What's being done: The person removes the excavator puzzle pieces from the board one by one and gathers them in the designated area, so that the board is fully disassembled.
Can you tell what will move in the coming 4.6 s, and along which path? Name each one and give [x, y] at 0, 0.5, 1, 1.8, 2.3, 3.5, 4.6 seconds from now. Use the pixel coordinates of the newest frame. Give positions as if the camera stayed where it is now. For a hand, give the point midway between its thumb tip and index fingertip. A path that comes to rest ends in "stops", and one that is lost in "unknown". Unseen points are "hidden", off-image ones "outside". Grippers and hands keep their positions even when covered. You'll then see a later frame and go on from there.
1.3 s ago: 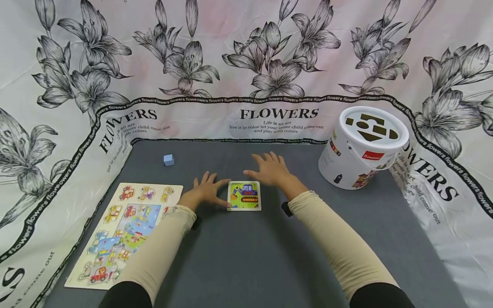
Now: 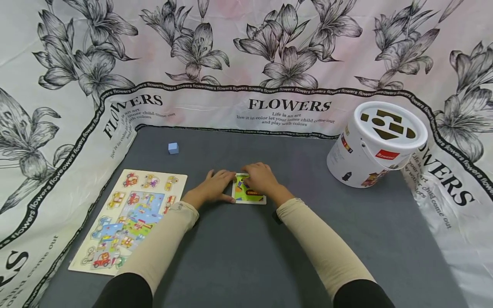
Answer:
green corner puzzle piece with excavator arm: [240, 180] [239, 179] [239, 178] [270, 177] [272, 180] hidden hidden
right hand: [247, 174] [244, 176] [244, 175] [274, 171] [276, 174] [248, 180] [251, 176]

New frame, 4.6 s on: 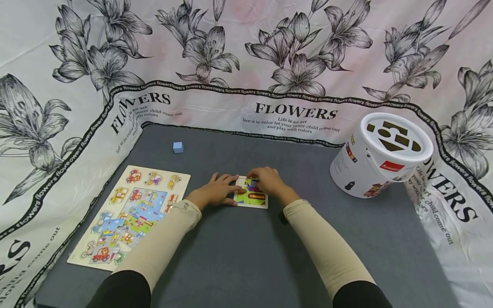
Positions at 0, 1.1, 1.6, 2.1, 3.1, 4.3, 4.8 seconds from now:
puzzle piece with purple cab edge: [252, 181] [277, 177] [285, 184] [283, 184] hidden [288, 186] [288, 186]
green corner puzzle piece with cab window: [262, 184] [262, 184] [262, 184] [262, 184] [259, 182] [284, 178] [299, 186]
right hand: [255, 179] [282, 174] [290, 181] [286, 180] [262, 182] [287, 171] [303, 182]

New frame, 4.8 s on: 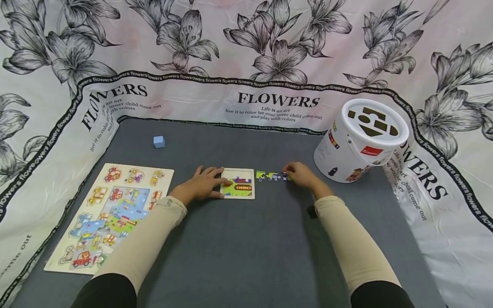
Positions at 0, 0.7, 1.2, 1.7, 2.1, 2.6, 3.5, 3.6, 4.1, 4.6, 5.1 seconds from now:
green puzzle piece with excavator bucket: [228, 185] [228, 185] [228, 185] [228, 185] [229, 182] [229, 181] [228, 181] [229, 181] [257, 183] [260, 188] hidden
right hand: [288, 172] [280, 168] [237, 178] [230, 182] [230, 180] [234, 177] [233, 177] [234, 176] [260, 178] [265, 183] [246, 179]

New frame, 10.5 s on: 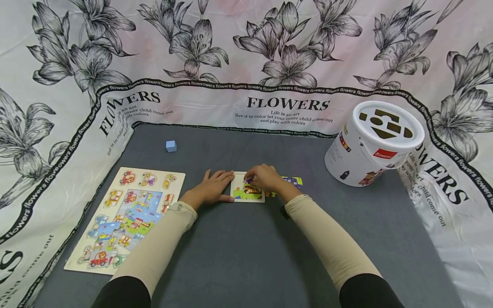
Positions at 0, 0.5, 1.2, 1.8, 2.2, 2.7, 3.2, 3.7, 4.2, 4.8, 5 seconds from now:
purple and orange puzzle piece: [250, 182] [251, 182] [264, 178] [285, 191] stops
puzzle piece with purple excavator rear: hidden hidden [258, 185] [258, 185] [258, 185] [258, 185] [257, 183] [262, 181] [298, 191] stops
right hand: [250, 181] [250, 181] [265, 176] [287, 186] [285, 187] [264, 183] [259, 183] [264, 181] [300, 189] [302, 189] [291, 187]

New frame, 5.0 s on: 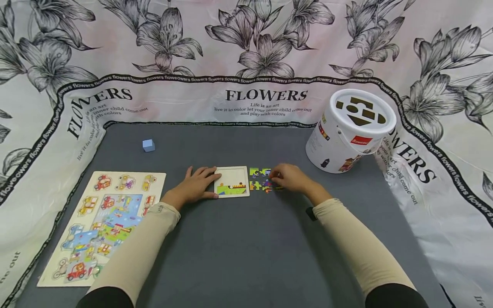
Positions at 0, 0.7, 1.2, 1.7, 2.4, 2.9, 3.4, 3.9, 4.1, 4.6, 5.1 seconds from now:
green corner puzzle piece with rocks: [222, 190] [222, 190] [223, 188] [224, 187] [255, 194] [254, 199] stops
right hand: [274, 179] [226, 186] [226, 185] [225, 184] [257, 189] [252, 189] [235, 187] [235, 187] [235, 187] [233, 185] [253, 185]

